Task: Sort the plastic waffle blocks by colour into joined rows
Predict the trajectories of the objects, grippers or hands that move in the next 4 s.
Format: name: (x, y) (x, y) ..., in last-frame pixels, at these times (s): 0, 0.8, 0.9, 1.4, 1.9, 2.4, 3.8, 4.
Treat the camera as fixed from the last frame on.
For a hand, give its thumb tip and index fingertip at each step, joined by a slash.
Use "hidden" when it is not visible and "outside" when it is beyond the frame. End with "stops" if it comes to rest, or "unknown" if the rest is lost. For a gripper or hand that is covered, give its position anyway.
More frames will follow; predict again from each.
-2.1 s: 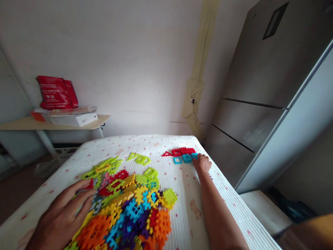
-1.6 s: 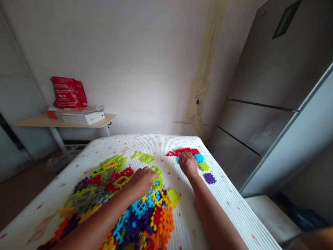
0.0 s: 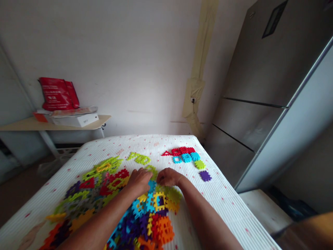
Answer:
solid light blue waffle block: (152, 186) (150, 184) (150, 178) (144, 175) (153, 168) (196, 154) (191, 154) (194, 156)
left hand: (146, 184)/(151, 181) (142, 180)/(144, 182) (141, 177)/(142, 182) (138, 179)/(138, 186) (143, 177)/(148, 175) (137, 188)/(140, 186) (128, 195)/(131, 201) unknown
right hand: (162, 185)/(157, 185) (162, 182)/(159, 180) (162, 180)/(159, 177) (146, 187)/(147, 173) (157, 173)/(157, 164) (196, 156)/(198, 154) (192, 152)/(191, 148) (172, 164)/(166, 165)

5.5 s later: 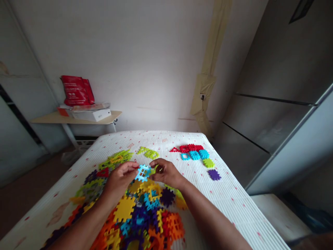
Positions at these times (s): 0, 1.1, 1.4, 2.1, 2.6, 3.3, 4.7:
light blue window waffle block: (143, 173) (160, 155) (194, 152) stops
light blue window waffle block: (151, 201) (151, 201) (151, 201) (151, 201) (151, 201) (152, 204) (143, 167)
left hand: (139, 170)/(139, 166) (150, 163)/(145, 157) (142, 166)/(139, 160) (141, 168)/(139, 164) (142, 169)/(139, 164) (139, 200)/(151, 201) (144, 170)/(144, 170)
right hand: (149, 180)/(150, 167) (163, 161)/(164, 154) (194, 154)/(196, 153) (194, 155)/(196, 156) (193, 154)/(195, 154) (161, 195)/(153, 191) (144, 179)/(147, 165)

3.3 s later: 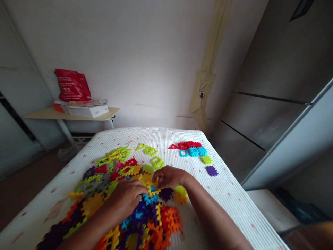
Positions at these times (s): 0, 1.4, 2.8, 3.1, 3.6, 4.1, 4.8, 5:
light blue window waffle block: (150, 199) (142, 164) (193, 150) stops
left hand: (138, 196)/(150, 197) (142, 166)/(143, 167) (122, 183)/(125, 179) (125, 187)/(131, 182) (126, 190)/(130, 194) (126, 191)/(127, 196) (127, 193)/(130, 193) (127, 193)/(130, 193)
right hand: (160, 191)/(152, 187) (143, 175)/(146, 162) (194, 152)/(196, 152) (183, 152)/(182, 150) (154, 174)/(146, 171) (140, 191)/(139, 184) (137, 191)/(136, 179) (137, 187)/(137, 181)

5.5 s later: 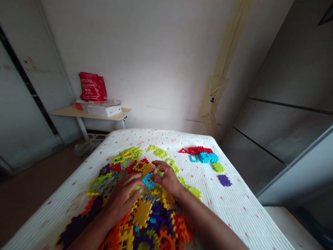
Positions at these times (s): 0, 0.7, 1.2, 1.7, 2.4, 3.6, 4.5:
light blue window waffle block: (149, 181) (138, 182) (142, 180) (143, 178) (206, 156) stops
left hand: (140, 189)/(144, 188) (132, 181)/(132, 187) (135, 182)/(136, 186) (137, 182)/(139, 183) (138, 182)/(141, 183) (138, 184)/(140, 184) (144, 195)/(149, 194)
right hand: (150, 178)/(153, 177) (141, 194)/(142, 183) (141, 193)/(145, 180) (146, 189)/(146, 174) (208, 157)/(211, 155) (205, 157)/(209, 155) (159, 176)/(155, 173)

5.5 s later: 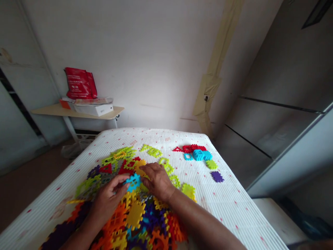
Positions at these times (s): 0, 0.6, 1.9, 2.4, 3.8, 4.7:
light blue window waffle block: (134, 183) (132, 182) (198, 153) stops
light blue open frame waffle block: hidden hidden (137, 179) hidden (137, 172) (126, 180)
left hand: (129, 183)/(129, 180) (130, 183)/(124, 185) (129, 184)/(131, 179) (121, 182)/(124, 179) (126, 182)/(128, 171) (124, 179)/(118, 180)
right hand: (141, 180)/(139, 170) (131, 196)/(134, 174) (198, 153)/(202, 153) (176, 157)/(173, 155) (144, 173)/(142, 168) (122, 191)/(132, 179)

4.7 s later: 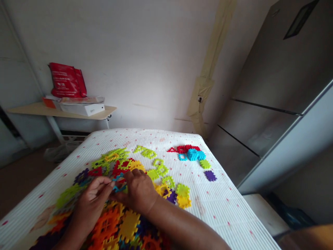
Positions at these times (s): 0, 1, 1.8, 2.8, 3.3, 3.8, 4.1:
light blue open frame waffle block: (119, 183) (182, 156) stops
solid yellow waffle block: (129, 225) (129, 225) (129, 225) (129, 225) (129, 225) (125, 223) (120, 212)
left hand: (117, 182)/(111, 183) (118, 180)/(116, 174) (117, 181)/(116, 175) (93, 171)/(95, 165) (50, 182)/(63, 175) unknown
right hand: (115, 195)/(125, 182) (183, 159)/(185, 158) (183, 159)/(185, 159) (160, 180)/(157, 175) (165, 199)/(160, 190) outside/(139, 223) (148, 212)/(143, 201)

